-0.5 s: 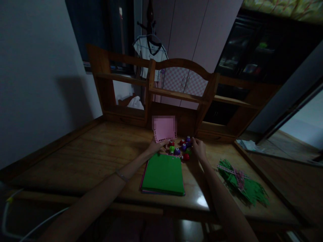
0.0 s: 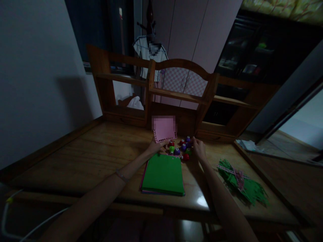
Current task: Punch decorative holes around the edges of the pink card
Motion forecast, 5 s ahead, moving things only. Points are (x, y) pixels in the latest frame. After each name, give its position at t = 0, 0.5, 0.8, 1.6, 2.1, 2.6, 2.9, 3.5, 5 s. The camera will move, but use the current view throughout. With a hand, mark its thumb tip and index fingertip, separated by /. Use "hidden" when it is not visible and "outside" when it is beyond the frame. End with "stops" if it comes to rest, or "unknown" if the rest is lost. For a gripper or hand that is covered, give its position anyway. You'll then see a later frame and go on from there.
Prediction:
left hand: (171, 141)/(169, 143) (171, 141)/(169, 144) (170, 139)/(169, 141) (164, 134)/(166, 138) (166, 138)/(169, 140) (166, 139)/(167, 141) (169, 141)/(166, 143) (169, 141)/(166, 142) (163, 134)/(162, 137)
right hand: (194, 138)/(190, 143) (195, 137)/(190, 143) (194, 137)/(189, 143) (188, 140)/(187, 144) (186, 141)/(186, 147) (186, 141)/(186, 146) (187, 140)/(186, 146) (187, 140)/(186, 147) (181, 143)/(185, 145)

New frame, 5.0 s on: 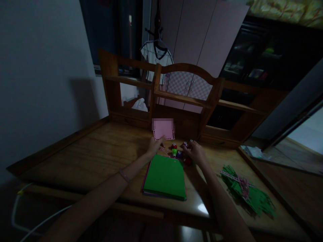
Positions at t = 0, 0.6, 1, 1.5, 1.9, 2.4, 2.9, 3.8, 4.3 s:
pink card with punched edges: (164, 130) (166, 129) (170, 129) (169, 129) (169, 129) stops
purple craft punch: hidden (191, 137) (188, 144) (187, 145) (185, 145) (183, 145) stops
right hand: (184, 146)/(187, 148) (191, 140)/(191, 137) (182, 145)/(181, 142) (181, 148)/(181, 144) (181, 144)/(179, 146) (186, 140)/(180, 141) (188, 139)/(180, 144) (182, 144)/(181, 148) (181, 145)/(179, 142)

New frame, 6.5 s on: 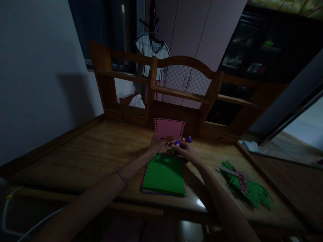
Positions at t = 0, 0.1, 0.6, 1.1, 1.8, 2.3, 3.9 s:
right hand: (173, 146)/(173, 148) (173, 146)/(173, 148) (174, 145)/(174, 148) (174, 145)/(174, 145) (184, 136)/(179, 145) (183, 136)/(179, 148) (180, 138)/(178, 144)

